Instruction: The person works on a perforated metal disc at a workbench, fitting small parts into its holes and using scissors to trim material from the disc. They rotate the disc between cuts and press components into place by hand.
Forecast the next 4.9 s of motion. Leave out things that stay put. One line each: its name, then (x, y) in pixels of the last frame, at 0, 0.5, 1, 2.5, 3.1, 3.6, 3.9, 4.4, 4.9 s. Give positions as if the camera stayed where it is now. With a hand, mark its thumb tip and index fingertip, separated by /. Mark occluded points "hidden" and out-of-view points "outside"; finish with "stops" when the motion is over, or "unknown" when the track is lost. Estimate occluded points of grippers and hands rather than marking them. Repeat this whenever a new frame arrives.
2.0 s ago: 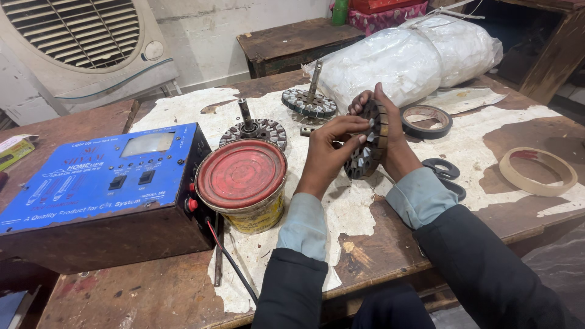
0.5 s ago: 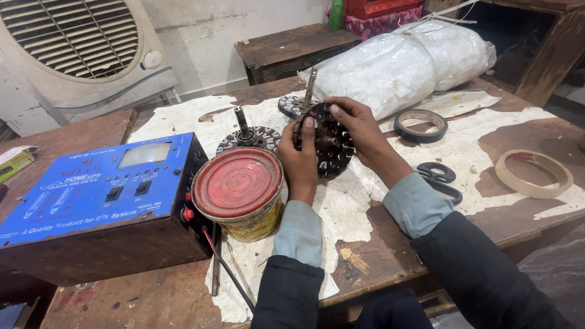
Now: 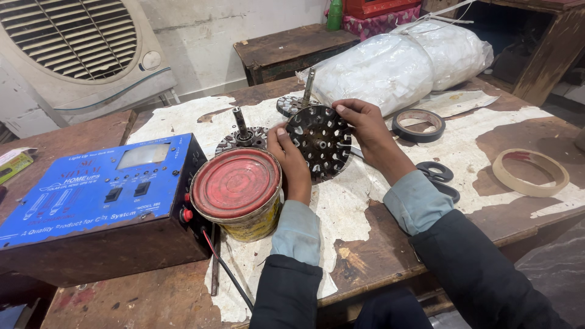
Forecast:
left hand: (279, 129)/(287, 123) (293, 126)/(284, 120) (289, 129)/(276, 126) (292, 127)/(289, 113) (297, 129)/(292, 115) (297, 130)/(291, 115) (297, 129)/(291, 116) (296, 129)/(290, 116) (288, 122)/(292, 114)
right hand: (338, 108)/(333, 107) (368, 108)/(366, 106) (345, 138)/(354, 121) (355, 127)/(359, 132) (358, 123)/(351, 116) (356, 122)/(356, 120) (362, 126)/(351, 118) (359, 126)/(353, 120) (365, 119)/(359, 116)

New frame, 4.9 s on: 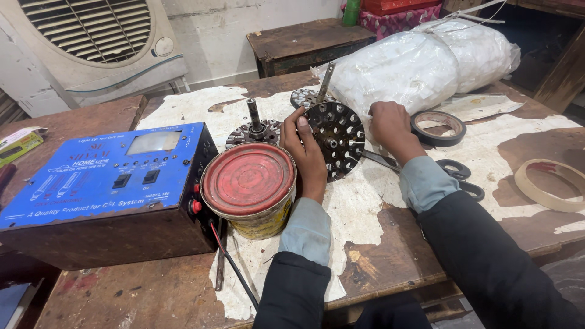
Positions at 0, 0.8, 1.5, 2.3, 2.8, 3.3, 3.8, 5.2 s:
left hand: (299, 117)/(304, 109) (301, 119)/(304, 111) (300, 121)/(300, 112) (306, 118)/(306, 109) (338, 125)/(311, 106) (338, 124)/(314, 103) (333, 126)/(308, 106) (338, 124)/(313, 104)
right hand: (378, 119)/(372, 115) (434, 124)/(443, 120) (367, 118)/(364, 121) (379, 130)/(379, 126) (375, 120)/(373, 118) (427, 96)/(436, 84) (413, 109)/(420, 91) (382, 124)/(375, 123)

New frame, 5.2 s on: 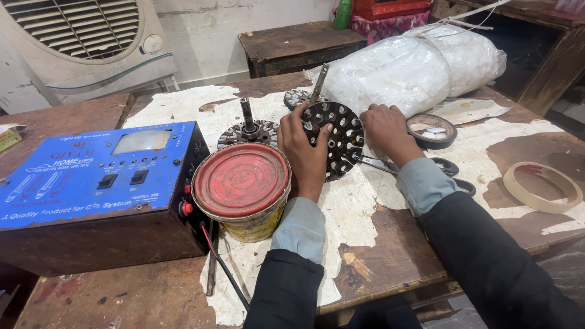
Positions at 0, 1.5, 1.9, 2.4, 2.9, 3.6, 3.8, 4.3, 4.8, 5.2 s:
right hand: (373, 127)/(366, 126) (369, 128)/(365, 125) (367, 125)/(363, 121) (368, 129)/(354, 111) (368, 120)/(364, 114) (364, 115)/(364, 113) (366, 108)/(369, 104) (411, 98)/(418, 94) (432, 121)/(439, 116) (424, 122)/(421, 120)

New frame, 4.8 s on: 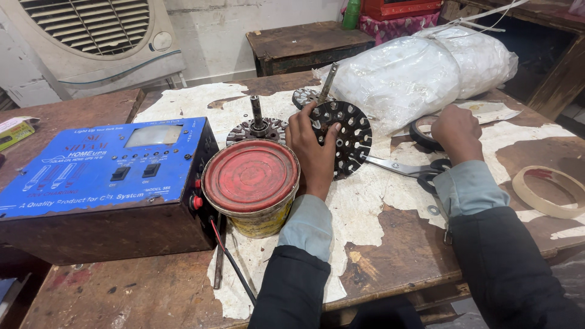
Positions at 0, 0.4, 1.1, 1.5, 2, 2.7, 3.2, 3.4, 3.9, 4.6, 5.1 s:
black perforated metal disc: (338, 141) (338, 140) (336, 141) (335, 142) (336, 141) (338, 141) (340, 141) (340, 141) (339, 140) (341, 140) (348, 148)
black-handled scissors: (411, 170) (411, 170) (411, 170) (411, 170) (411, 170) (411, 170) (411, 170) (411, 170) (409, 158) (416, 150) (349, 99)
small white insulation strip: hidden hidden hidden hidden (391, 98) (327, 118) (324, 117) (316, 115) (307, 117) (317, 115) (339, 109)
left hand: (338, 126)/(314, 104) (337, 125)/(313, 105) (333, 127)/(310, 108) (315, 120)/(308, 107) (306, 118)/(308, 105) (323, 118)/(317, 118) (319, 117)/(315, 120) (309, 115)/(310, 118) (301, 116)/(292, 101) (309, 115)/(312, 110) (334, 108)/(335, 92)
right hand: (440, 123)/(446, 119) (432, 124)/(428, 122) (432, 127)/(429, 123) (436, 120)/(437, 117) (392, 93)/(388, 92) (336, 120)/(330, 111) (341, 112)/(345, 110) (379, 144)/(383, 139) (403, 159)/(412, 153) (410, 154)/(408, 140) (343, 116)/(351, 101)

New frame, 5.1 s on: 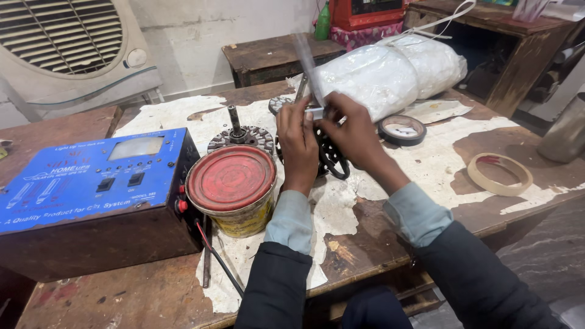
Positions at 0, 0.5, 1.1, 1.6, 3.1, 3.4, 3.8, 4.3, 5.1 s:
black-handled scissors: (322, 104) (296, 127) (305, 130) (313, 132) (318, 137) stops
small white insulation strip: (314, 113) (298, 109) (282, 104) (276, 108) (277, 120) stops
left hand: (309, 112)/(309, 98) (275, 114)/(288, 117) (276, 111)/(284, 111) (275, 114)/(280, 118) (283, 118)/(278, 119) (277, 116)/(280, 118) (277, 116)/(280, 118) (279, 116)/(285, 122) (279, 118)/(284, 121)
right hand: (318, 120)/(324, 106) (311, 166)/(314, 140) (309, 177)/(312, 143) (329, 159)/(318, 148) (336, 163)/(319, 154) (335, 163)/(320, 151) (332, 164)/(320, 150) (333, 166)/(320, 157) (337, 164)/(321, 156)

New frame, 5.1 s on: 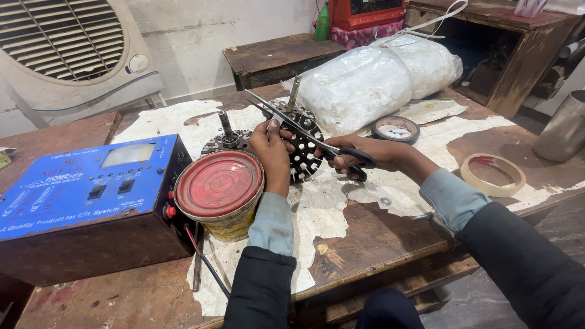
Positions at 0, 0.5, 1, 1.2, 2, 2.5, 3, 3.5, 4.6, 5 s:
black-handled scissors: (314, 140) (315, 140) (314, 140) (314, 140) (313, 139) (315, 126) (321, 119) (324, 110) (306, 125) (306, 130)
left hand: (275, 120)/(281, 123) (276, 120)/(281, 121) (275, 119)/(280, 122) (275, 120)/(281, 122) (279, 122)/(286, 124) (282, 119)/(289, 118) (280, 116)/(285, 104) (286, 114)/(279, 117) (280, 117)/(277, 111) (275, 116)/(269, 117)
right hand: (332, 166)/(317, 158) (332, 172)/(319, 161) (336, 171)/(319, 160) (340, 169)/(320, 160) (331, 172)/(319, 160) (330, 160)/(320, 146) (348, 129)/(321, 128) (351, 114)/(313, 126) (329, 138)/(306, 148) (328, 142)/(306, 148)

